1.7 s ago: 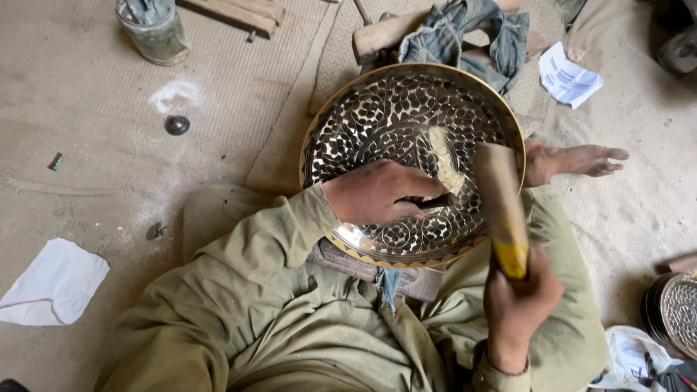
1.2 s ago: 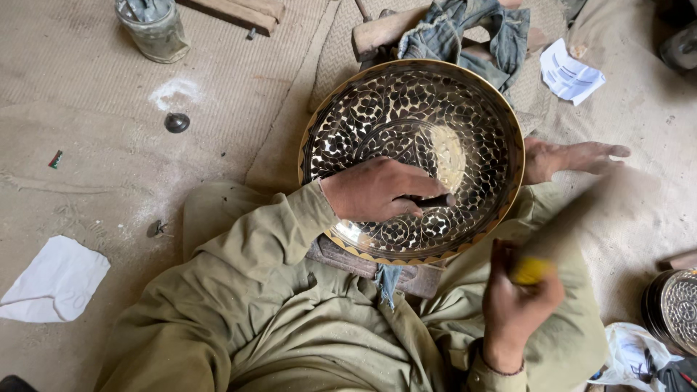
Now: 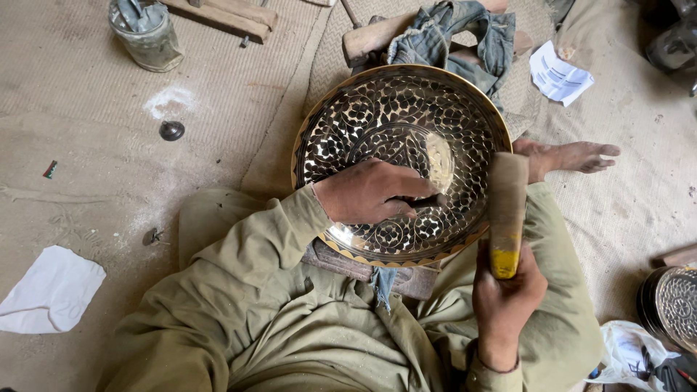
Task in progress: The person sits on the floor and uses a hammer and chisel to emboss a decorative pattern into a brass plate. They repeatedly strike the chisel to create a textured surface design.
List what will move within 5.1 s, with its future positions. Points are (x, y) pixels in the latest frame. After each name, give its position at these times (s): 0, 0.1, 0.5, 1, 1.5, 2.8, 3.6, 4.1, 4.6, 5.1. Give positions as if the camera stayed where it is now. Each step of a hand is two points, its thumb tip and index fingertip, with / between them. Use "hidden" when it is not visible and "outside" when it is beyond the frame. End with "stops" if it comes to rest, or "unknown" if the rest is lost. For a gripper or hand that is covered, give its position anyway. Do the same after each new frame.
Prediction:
wooden mallet stick with yellow handle: (506, 218) (468, 209) (514, 210) (459, 201) (493, 193) (451, 163) (447, 174) (427, 183) (433, 190) (431, 184)
small dark metal chisel: (428, 200) (420, 199) (411, 185) (416, 194) (422, 194) (386, 173) (387, 177) stops
left hand: (417, 220)/(440, 196) (422, 220)/(436, 199) (411, 206)/(426, 181) (416, 212)/(432, 190) (413, 211)/(432, 186) (399, 190)/(392, 167) (398, 196)/(397, 166) (399, 193)/(394, 173) (393, 202)/(395, 173) (395, 199)/(398, 172)
right hand: (487, 244)/(497, 243) (488, 251)/(492, 246) (473, 257)/(497, 247) (476, 260)/(492, 239) (502, 257)/(505, 235) (468, 230)/(494, 217) (462, 235)/(489, 223) (449, 245)/(470, 229) (463, 253)/(489, 243) (467, 243)/(489, 230)

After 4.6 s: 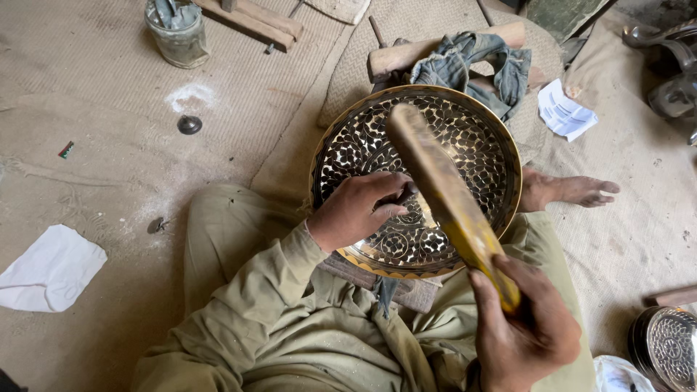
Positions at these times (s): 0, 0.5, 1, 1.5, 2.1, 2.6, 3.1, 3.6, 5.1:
wooden mallet stick with yellow handle: (453, 205) (452, 199) (454, 195) (468, 203) (448, 209) (457, 207) (483, 203) (485, 203) (443, 213)
right hand: (478, 268)/(505, 261) (482, 259)/(505, 249) (481, 257)/(502, 248) (498, 279)/(522, 268) (470, 271)/(488, 260) (485, 270)/(504, 265) (512, 275)/(534, 271) (494, 269)/(516, 268) (464, 272)/(484, 268)

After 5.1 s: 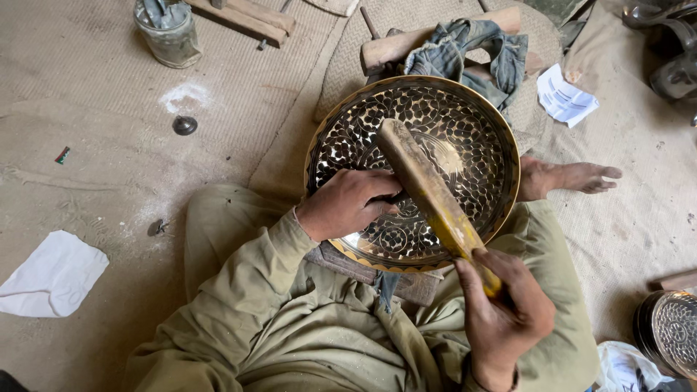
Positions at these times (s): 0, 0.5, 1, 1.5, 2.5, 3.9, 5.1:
wooden mallet stick with yellow handle: (438, 205) (440, 201) (444, 201) (435, 208) (527, 212) (470, 191) (461, 196)
small dark metal chisel: (396, 197) (398, 198) (399, 196) (396, 196) (394, 180) (407, 178) (408, 179)
left hand: (400, 211)/(407, 191) (398, 212)/(405, 192) (396, 213)/(408, 191) (396, 206)/(409, 187) (406, 194)/(405, 173) (408, 196)/(414, 169) (407, 193)/(417, 167)
right hand: (461, 263)/(480, 258) (460, 262)/(478, 258) (470, 264)/(490, 257) (454, 273)/(472, 269) (467, 256)/(487, 251) (486, 256)/(525, 246) (475, 261)/(506, 252)

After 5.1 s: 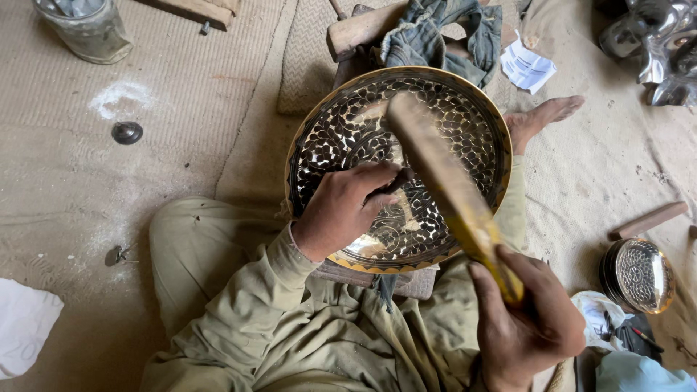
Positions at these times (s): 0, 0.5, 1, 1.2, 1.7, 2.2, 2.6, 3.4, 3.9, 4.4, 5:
wooden mallet stick with yellow handle: (455, 196) (512, 191) (550, 191) (485, 193) (507, 200) (449, 194) (451, 193) (450, 190) (455, 185) (481, 176) (464, 174)
right hand: (476, 262)/(506, 251) (523, 276)/(557, 269) (522, 284)/(549, 276) (499, 268)/(531, 262) (516, 284)/(548, 277) (469, 263)/(493, 249) (470, 259)/(496, 245) (472, 263)/(494, 250) (484, 254)/(508, 249) (509, 257)/(542, 251) (495, 250)/(527, 244)

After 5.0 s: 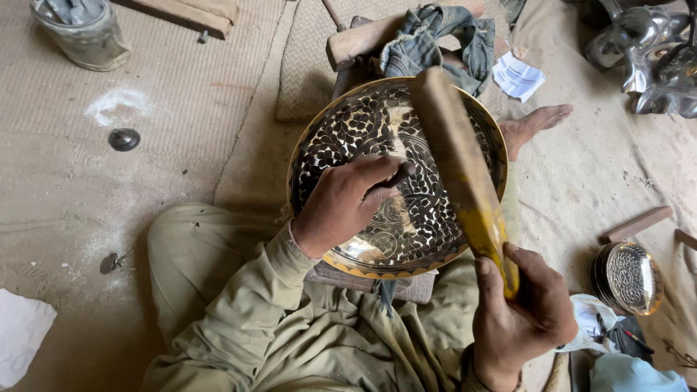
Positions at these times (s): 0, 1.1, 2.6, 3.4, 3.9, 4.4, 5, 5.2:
wooden mallet stick with yellow handle: (464, 181) (452, 190) (449, 182) (444, 182) (442, 182) (447, 183) (433, 185) (440, 182)
small dark metal chisel: (400, 174) (400, 173) (394, 168) (389, 164) (390, 163) (393, 163) (383, 167) (385, 162)
left hand: (396, 192)/(406, 163) (400, 190)/(407, 163) (392, 185)/(397, 157) (393, 182)/(393, 157) (392, 182)/(392, 159) (391, 179)/(391, 152) stops
right hand: (493, 255)/(524, 249) (470, 254)/(496, 243) (472, 247)/(501, 240) (467, 248)/(497, 242) (461, 254)/(488, 242) (468, 245)/(494, 240) stops

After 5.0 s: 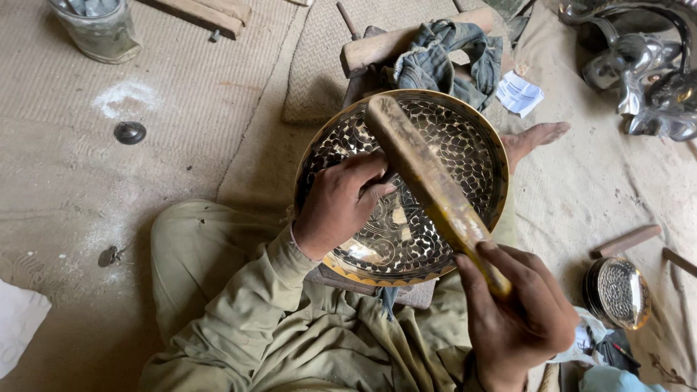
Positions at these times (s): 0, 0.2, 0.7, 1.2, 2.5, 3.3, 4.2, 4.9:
wooden mallet stick with yellow handle: (438, 194) (444, 191) (442, 182) (432, 194) (434, 178) (422, 181) (418, 177) (412, 182)
small dark metal chisel: (388, 174) (390, 169) (386, 168) (382, 174) (381, 165) (376, 166) (370, 164) (369, 165)
left hand: (391, 185)/(394, 162) (393, 184)/(394, 159) (389, 186)/(387, 163) (388, 184)/(389, 160) (385, 185)/(381, 159) (382, 181)/(379, 162) (377, 181)/(372, 160) (378, 179)/(375, 155)
right hand: (464, 252)/(493, 243) (466, 253)/(492, 247) (463, 258)/(496, 250) (455, 252)/(485, 243) (462, 250)/(496, 243) (447, 246)/(473, 237) (442, 249)/(467, 236) (440, 251)/(462, 236)

